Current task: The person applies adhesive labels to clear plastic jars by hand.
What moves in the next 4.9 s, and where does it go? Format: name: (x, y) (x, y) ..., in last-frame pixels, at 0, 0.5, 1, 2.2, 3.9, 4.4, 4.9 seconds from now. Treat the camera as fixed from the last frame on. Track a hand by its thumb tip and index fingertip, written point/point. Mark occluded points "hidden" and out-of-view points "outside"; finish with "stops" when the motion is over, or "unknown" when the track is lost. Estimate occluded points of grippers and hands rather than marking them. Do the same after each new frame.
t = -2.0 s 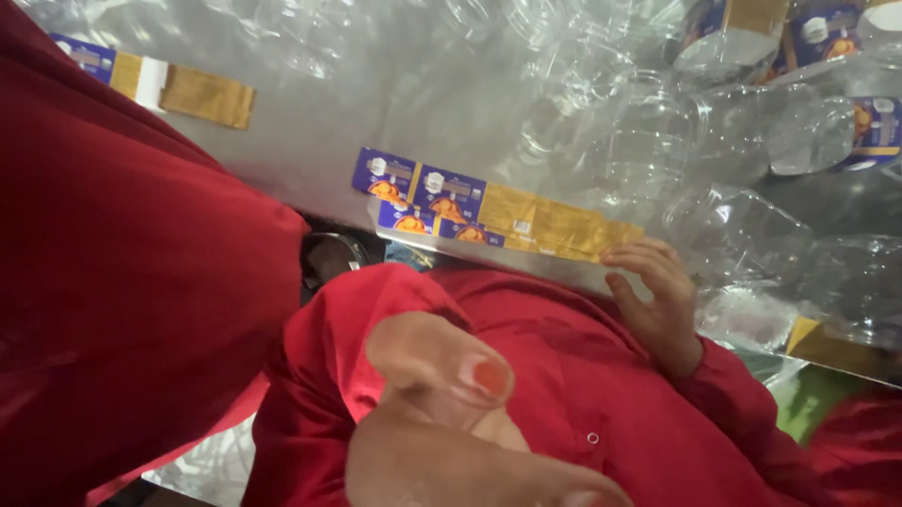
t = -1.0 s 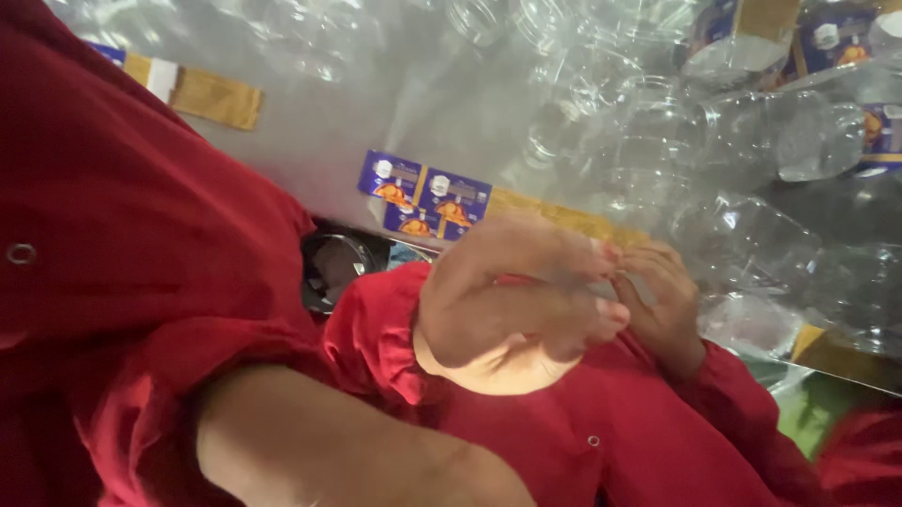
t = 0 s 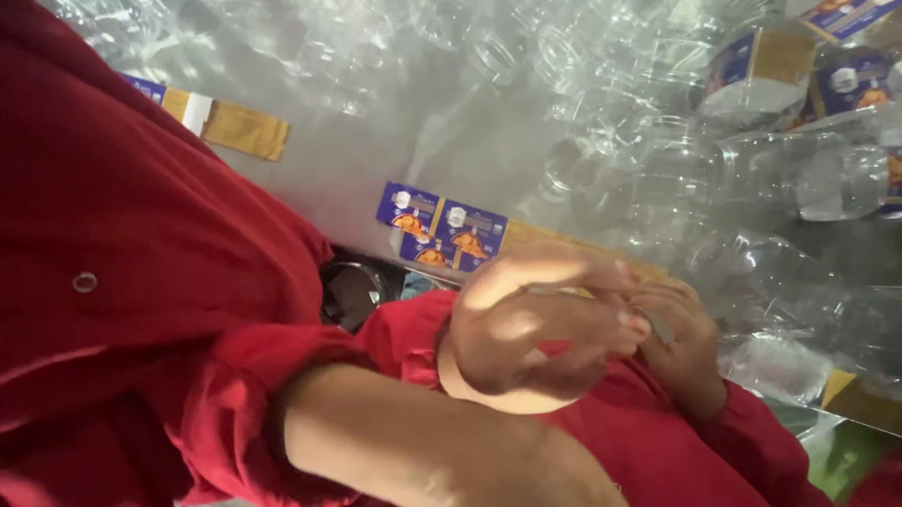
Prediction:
purple and yellow cracker label: (510, 237) (510, 237) (510, 237) (519, 249) (638, 311) (550, 262) (639, 304)
left hand: (616, 317)/(619, 313) (613, 336)/(618, 314) (604, 275)/(603, 258) (577, 296)/(576, 289) (603, 321)/(627, 315) (530, 242)/(528, 220) (636, 332)/(633, 330)
right hand: (632, 313)/(635, 294) (630, 315)/(635, 297) (624, 311)/(629, 306) (624, 328)/(633, 317) (619, 344)/(624, 319) (637, 340)/(639, 343) (656, 341)/(655, 327)

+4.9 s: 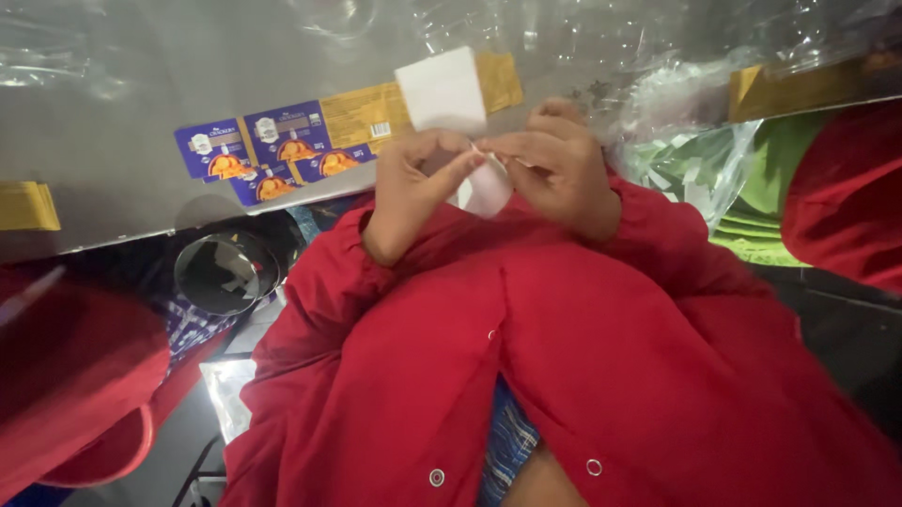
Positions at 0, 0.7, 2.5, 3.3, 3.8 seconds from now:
purple and yellow cracker label: (458, 127) (419, 109) (610, 140) (488, 222) (488, 204)
left hand: (477, 158)/(475, 154) (434, 149)/(434, 132) unknown
right hand: (500, 155)/(489, 142) (636, 122)/(650, 118) (659, 78)/(658, 81) (525, 188)/(556, 187) (534, 191)/(522, 123)

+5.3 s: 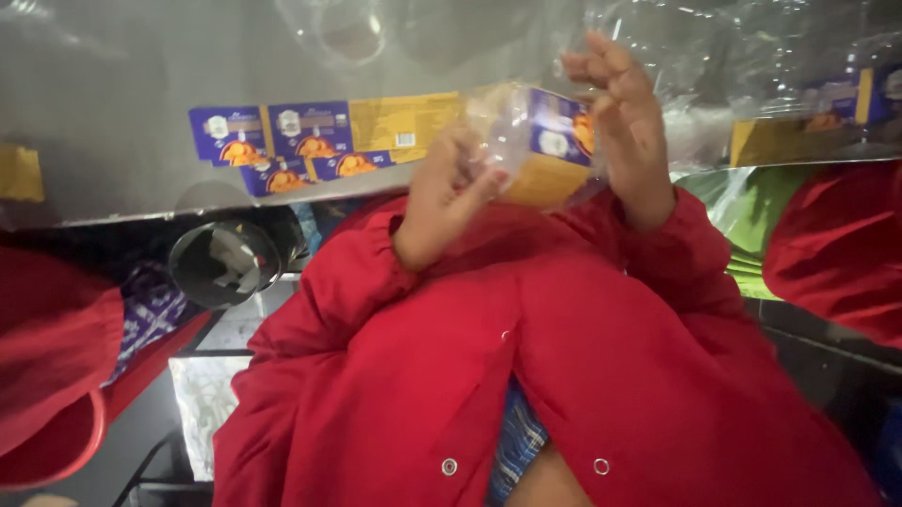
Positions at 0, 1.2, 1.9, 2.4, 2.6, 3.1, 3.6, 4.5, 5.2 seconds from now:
purple and yellow cracker label: (352, 127) (387, 143) (455, 136) (437, 135) (437, 132) (492, 134) (465, 146) (506, 140) (490, 135)
left hand: (492, 171)/(476, 136) (483, 156)/(484, 143) (502, 165)/(509, 151) (497, 172)/(505, 156) (498, 170)/(504, 155) (452, 165)/(477, 145) (441, 135)/(452, 91) (506, 175)/(504, 165) (484, 172)/(490, 155)
right hand: (576, 130)/(585, 48) (494, 161)/(492, 134) (527, 145)/(530, 139) (523, 163)/(523, 154) (555, 136)/(548, 133) (542, 164)/(499, 145) (546, 159)/(551, 161) (540, 160)/(539, 158) (684, 167)/(668, 160)

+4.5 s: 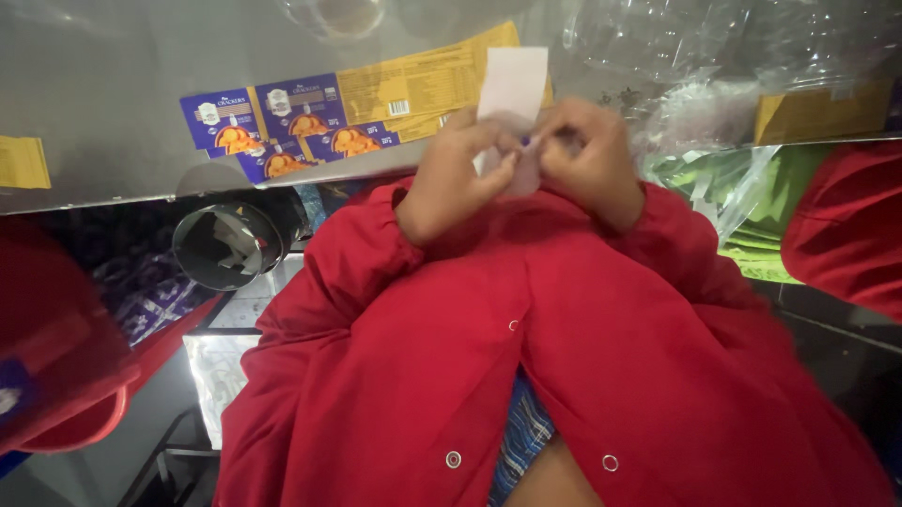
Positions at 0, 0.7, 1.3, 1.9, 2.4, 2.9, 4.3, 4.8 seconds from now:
purple and yellow cracker label: (510, 120) (494, 114) (523, 138) (668, 150) (525, 194) (535, 199) (558, 94) hidden
clear plastic jar: hidden hidden hidden (540, 89) (507, 187) (519, 190) (553, 93) hidden
left hand: (511, 157)/(509, 147) (489, 154)/(495, 136) (521, 155)/(523, 140) (486, 49)/(475, 26) (482, 135)/(506, 85) (482, 198)/(505, 111) (473, 103)/(468, 69) (446, 108)/(443, 92)
right hand: (548, 141)/(547, 140) (703, 148)/(686, 140) (583, 159)/(572, 138) (725, 97)/(721, 93) (560, 166)/(576, 170) (573, 170)/(586, 157) (610, 132)/(628, 23) (725, 28)/outside

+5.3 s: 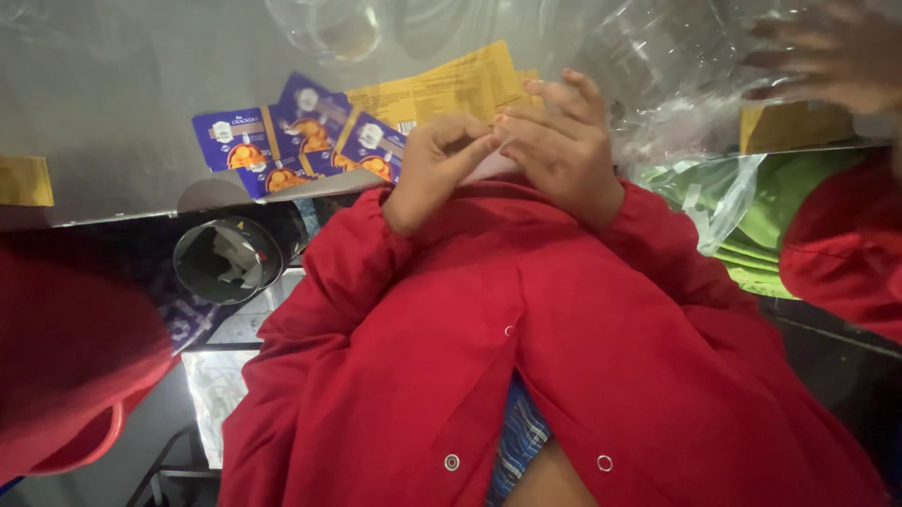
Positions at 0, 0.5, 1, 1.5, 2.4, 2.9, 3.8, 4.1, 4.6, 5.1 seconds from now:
purple and yellow cracker label: (388, 144) (412, 142) (415, 138) (412, 136) (410, 141) (488, 109) (479, 122) (509, 122) (470, 118) (494, 147)
left hand: (490, 141)/(493, 138) (503, 151)/(510, 136) (501, 157)/(515, 139) (500, 149)/(503, 138) (502, 148)/(499, 137) (466, 133)/(480, 105) (500, 156)/(496, 150) (497, 169)/(493, 162) (484, 160)/(484, 143) (505, 178)/(503, 161)
right hand: (503, 144)/(503, 122) (592, 83)/(571, 89) (526, 139)/(523, 131) (525, 143)/(526, 135) (605, 84)/(604, 65) (560, 162)/(501, 130) (520, 148)/(521, 136) (516, 159)/(518, 155) (662, 112)/(668, 110) (562, 159)/(551, 147)

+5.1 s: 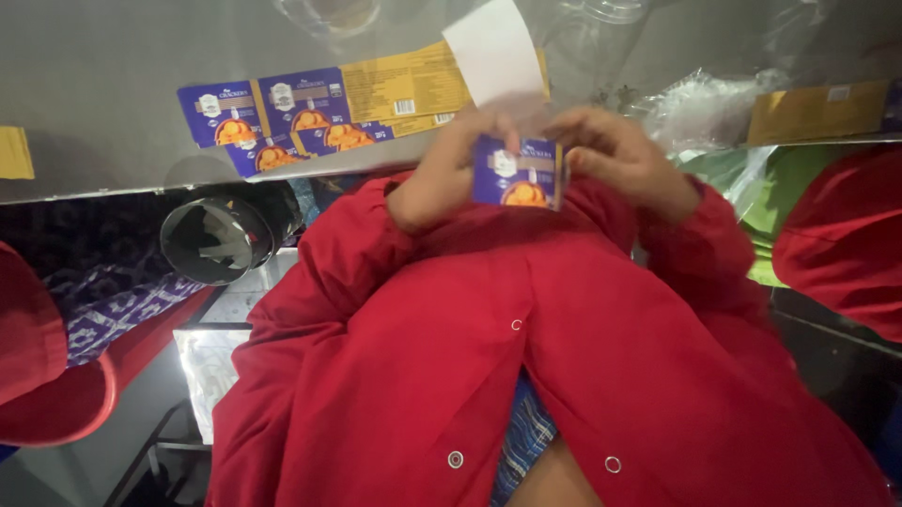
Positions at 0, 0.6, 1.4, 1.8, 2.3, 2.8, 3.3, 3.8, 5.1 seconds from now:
purple and yellow cracker label: (510, 134) (631, 117) (523, 199) (534, 192) (555, 81) (584, 69) (582, 104) (572, 95) hidden
purple and yellow cracker label: (350, 92) (350, 92) (350, 92) (350, 92) (350, 92) (350, 92) (350, 92) (350, 92) (404, 122)
clear plastic jar: (328, 11) (380, 75) (494, 183) (506, 185) (562, 111) (558, 85) (542, 103) (551, 92) hidden
left hand: (514, 167)/(513, 149) (349, 54)/(318, 21) (459, 144)/(502, 92) (503, 182)/(516, 100) (470, 107)/(484, 90) (507, 125)/(495, 97) (527, 152)/(498, 121) (510, 143)/(488, 123) (505, 133)/(512, 122)
right hand: (573, 151)/(563, 137) (679, 72)/(669, 87) (564, 164)/(577, 167) (575, 161)/(591, 168) (564, 123)/(597, 38) (597, 141)/(593, 125) (577, 140)/(646, 42) (587, 114)/(607, 24) (526, 128)/(526, 110)

